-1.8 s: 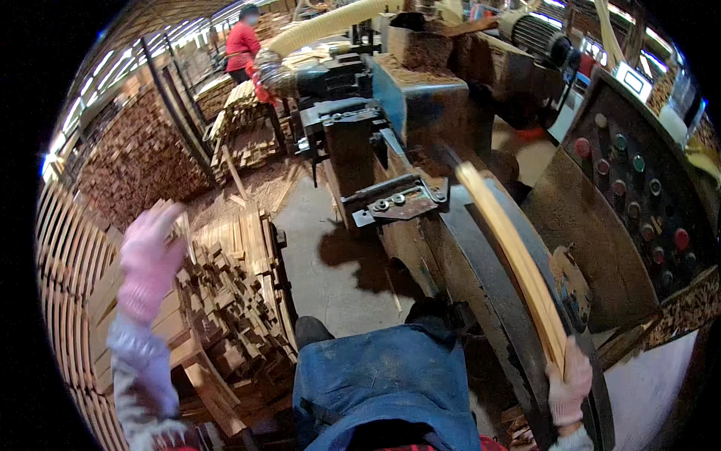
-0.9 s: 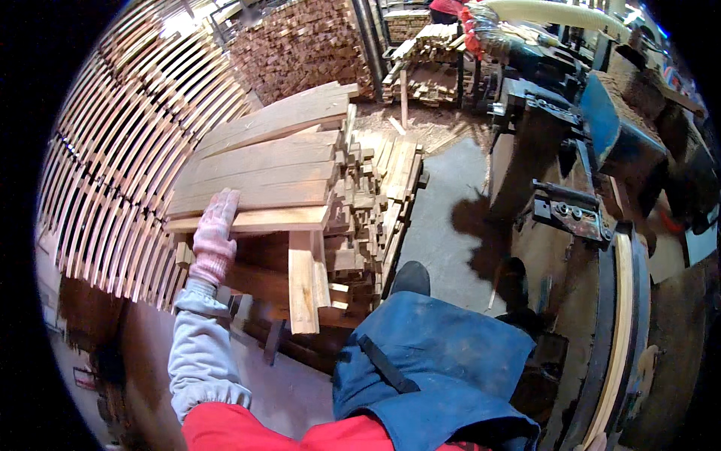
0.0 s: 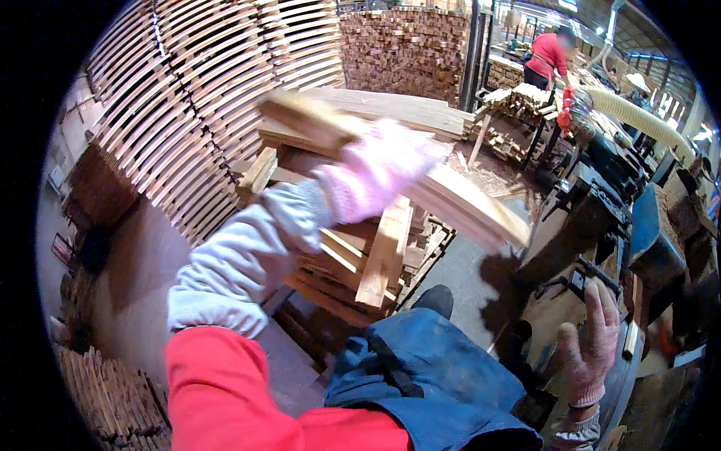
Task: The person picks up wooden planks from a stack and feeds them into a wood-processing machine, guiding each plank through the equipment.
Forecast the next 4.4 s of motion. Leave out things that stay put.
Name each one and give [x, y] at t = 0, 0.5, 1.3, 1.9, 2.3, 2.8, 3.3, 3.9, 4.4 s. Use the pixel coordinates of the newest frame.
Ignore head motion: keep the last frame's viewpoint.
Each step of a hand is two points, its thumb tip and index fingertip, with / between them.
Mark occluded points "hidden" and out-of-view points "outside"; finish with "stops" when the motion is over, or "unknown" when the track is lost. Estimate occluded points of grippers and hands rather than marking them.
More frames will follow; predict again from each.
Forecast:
pair of curved wooden planks: [394, 175] [607, 381] [659, 318] [653, 378] [657, 302] [619, 394] [640, 336] [640, 336] hidden
bunch of curved wooden planks: hidden [316, 215] [324, 241] [304, 242] [316, 245] [341, 250] [399, 261] [595, 425] [664, 278]
left hand: [414, 168]/[440, 149] [584, 312]/[619, 308] [309, 206]/[278, 218] [297, 218]/[273, 219] [343, 241]/[338, 246] [352, 258]/[353, 264] [342, 240]/[362, 212] [488, 310]/[514, 290] [406, 290]/[409, 275]
right hand: [565, 331]/[593, 292] outside [610, 381]/[645, 374] [582, 450]/[617, 447] [610, 362]/[635, 357] outside/[586, 438] [586, 336]/[600, 318] outside [632, 362]/[650, 351]

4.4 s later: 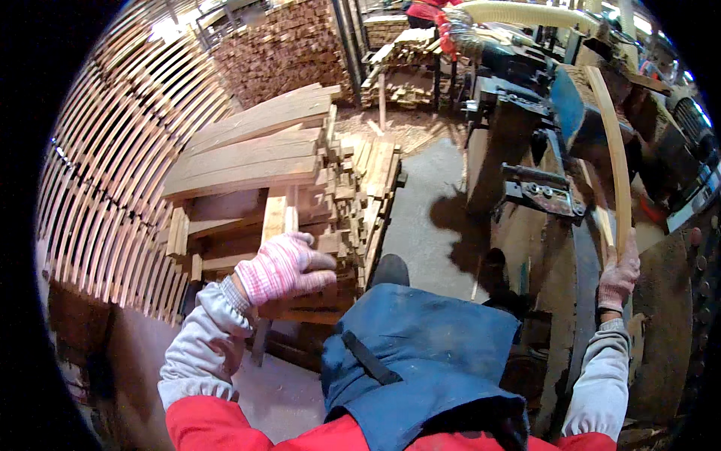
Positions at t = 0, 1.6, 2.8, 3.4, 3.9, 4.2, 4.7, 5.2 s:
bunch of curved wooden planks: [614, 152] [613, 306] [613, 268] [581, 216] hidden hidden hidden hidden
pair of curved wooden planks: hidden hidden [284, 284] [237, 276] [545, 191] [612, 327] [632, 184] [605, 311]
left hand: [329, 281]/[329, 265] [285, 137]/[295, 113] [262, 280]/[258, 270] [216, 323]/[207, 298] [492, 185]/[516, 166] [270, 133]/[283, 106] [216, 191]/[217, 155] [217, 169]/[225, 146]
right hand: [617, 250]/[632, 231] [588, 412]/[613, 393] [613, 342]/[621, 321] [527, 226]/[522, 199] [547, 349]/[584, 305] [574, 426]/[608, 405] [610, 279]/[637, 262] [582, 406]/[601, 386]

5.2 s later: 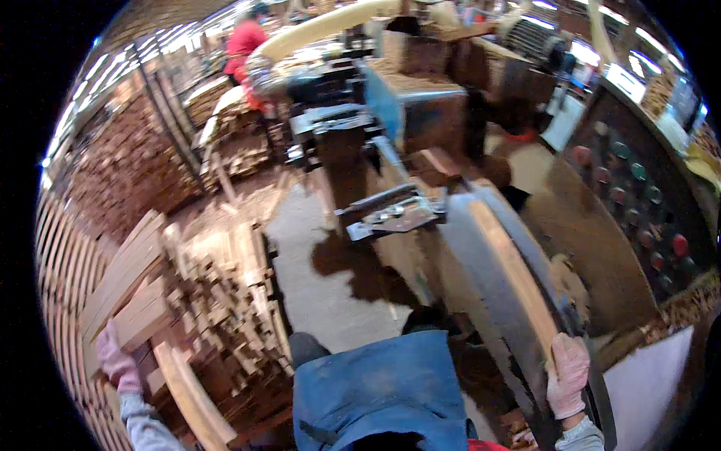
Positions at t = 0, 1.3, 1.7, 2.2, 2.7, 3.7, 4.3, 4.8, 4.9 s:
pair of curved wooden planks: [133, 321] [523, 239] [478, 125] [505, 260] [432, 174] hidden hidden hidden hidden
pair of curved wooden planks: hidden [134, 267] [134, 275] [138, 271] [224, 194] [500, 117] [519, 282] [453, 181] [428, 164]
pair of curved wooden planks: hidden [116, 249] [116, 249] [116, 249] [116, 249] [133, 241] [136, 233] [108, 158] [102, 132]
left hand: [115, 343]/[108, 317] [129, 262]/[124, 266] [137, 275]/[125, 271] [135, 285]/[127, 251] [282, 236]/[285, 227] [135, 227]/[124, 231] [133, 243]/[128, 248] [114, 155]/[105, 150] [107, 123]/[100, 126]
right hand: [552, 364]/[558, 340] [558, 340]/[574, 314] [517, 229]/[523, 202] [551, 350]/[554, 330] [463, 250]/[459, 216] [525, 238]/[539, 211] [554, 380]/[563, 356] [497, 237]/[501, 214] [460, 229]/[461, 202]

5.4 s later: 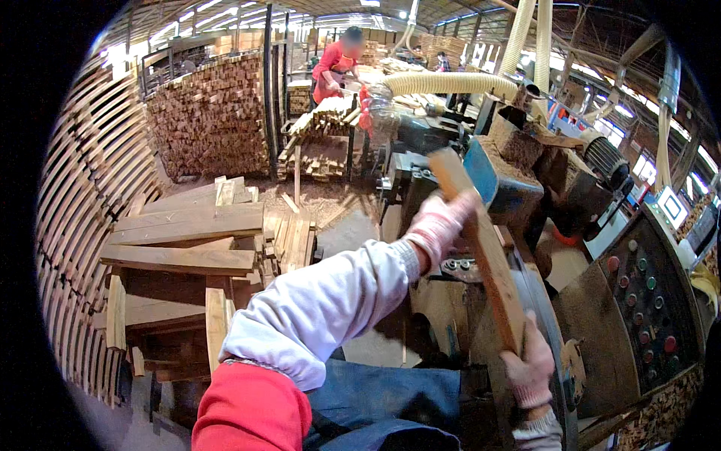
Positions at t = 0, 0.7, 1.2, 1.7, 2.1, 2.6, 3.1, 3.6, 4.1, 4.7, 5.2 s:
pair of curved wooden planks: [487, 248] [555, 234] [525, 334] [521, 270] [512, 268] hidden hidden hidden hidden hidden hidden
pair of curved wooden planks: [178, 259] [183, 260] [178, 259] [219, 257] [430, 236] [552, 333] [535, 238] [524, 311] [508, 244] hidden hidden
bunch of curved wooden planks: hidden hidden hidden hidden [167, 261] [167, 261] [184, 247] [185, 219] [212, 227] [348, 248] [532, 365]
bunch of curved wooden planks: [186, 223] [186, 223] [186, 223] [186, 223] [186, 223] [186, 223] [186, 223] [186, 223] [186, 223] [186, 223] [203, 215]
left hand: [475, 197]/[459, 197] [172, 258]/[175, 227] [161, 270]/[161, 234] [205, 255]/[215, 231] [458, 291]/[464, 284] [218, 232]/[221, 216] [174, 262]/[169, 240] [189, 232]/[197, 201] [226, 241]/[234, 208] [404, 290]/[403, 281] [477, 270]/[500, 262]
right hand: [509, 353]/[533, 316] [545, 317]/[562, 295] [538, 404]/[551, 380] [528, 318]/[532, 298] [476, 365]/[494, 316] [549, 417]/[571, 395] [539, 325]/[554, 302] [540, 403]/[550, 385] [499, 299]/[503, 279] [436, 356]/[452, 285] [531, 440]/[561, 409]

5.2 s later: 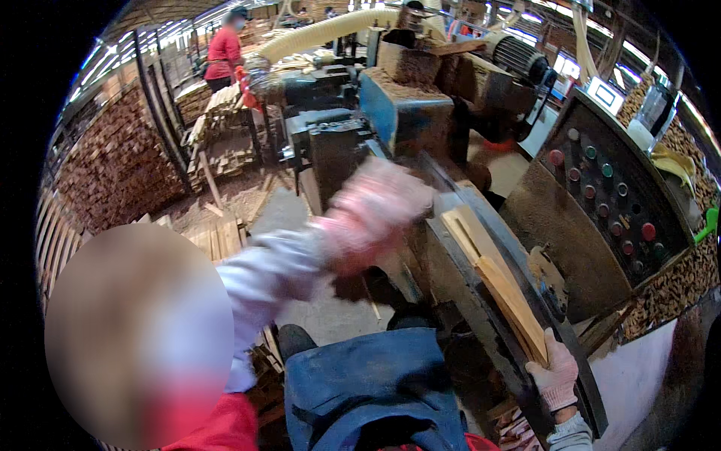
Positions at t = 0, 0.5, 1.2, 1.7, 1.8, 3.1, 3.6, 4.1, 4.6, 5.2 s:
bunch of curved wooden planks: [501, 288] [478, 157] [500, 261] [451, 173] [471, 222] [462, 193] hidden hidden hidden hidden
bunch of curved wooden planks: [121, 276] [132, 261] [123, 274] [120, 276] [123, 273] [494, 285] [509, 267] [423, 117] [503, 271] [448, 161]
pair of pale curved planks: [160, 336] [160, 336] [160, 336] [160, 336] [160, 336] [160, 336] [161, 314] [160, 326] [152, 316] [163, 335]
left hand: [397, 211]/[420, 193] [115, 297]/[107, 261] [120, 297]/[108, 267] [112, 293]/[108, 267] [109, 292]/[106, 268] [411, 247]/[437, 215] [164, 299]/[141, 259] [165, 313]/[142, 288] [155, 324]/[133, 295] [161, 317]/[138, 295]
right hand: [531, 364]/[550, 325] [488, 246]/[514, 215] [529, 338]/[549, 306] [476, 237]/[495, 204] [491, 281]/[510, 248] [528, 378]/[544, 342] [537, 358]/[557, 323] [454, 206]/[470, 174] [537, 351]/[551, 316] [479, 244]/[492, 214]

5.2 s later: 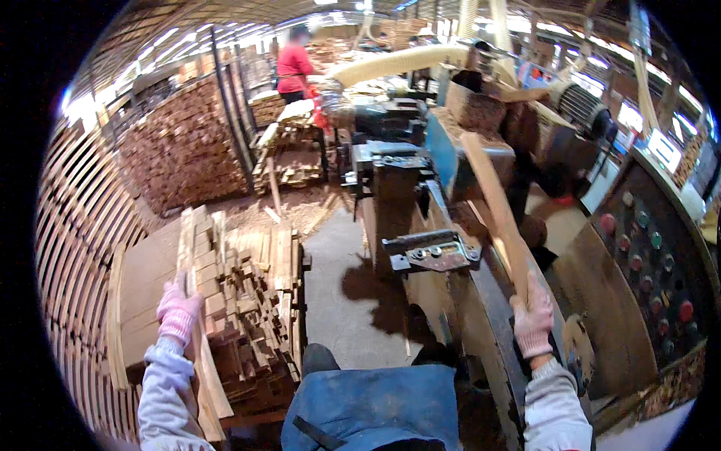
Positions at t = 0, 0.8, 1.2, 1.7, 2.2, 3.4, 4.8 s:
bunch of curved wooden planks: [501, 214] [492, 234] hidden hidden hidden hidden hidden
pair of pale curved planks: [191, 316] [245, 295] [452, 281] [553, 266] [513, 228] [503, 258] hidden
pair of pale curved planks: [115, 316] [115, 316] [115, 316] [115, 293] hidden [401, 303] [549, 323]
left hand: [195, 299]/[178, 274] [262, 239]/[252, 223] [468, 258]/[437, 218] [145, 276]/[129, 257] [124, 306]/[113, 290] [393, 313]/[427, 288] [148, 354]/[141, 325]
right hand: [518, 303]/[536, 274] [505, 281]/[504, 263] [503, 396]/[525, 348] [553, 381]/[573, 354] [522, 348]/[542, 318] [487, 379]/[496, 331] [551, 413]/[574, 387]

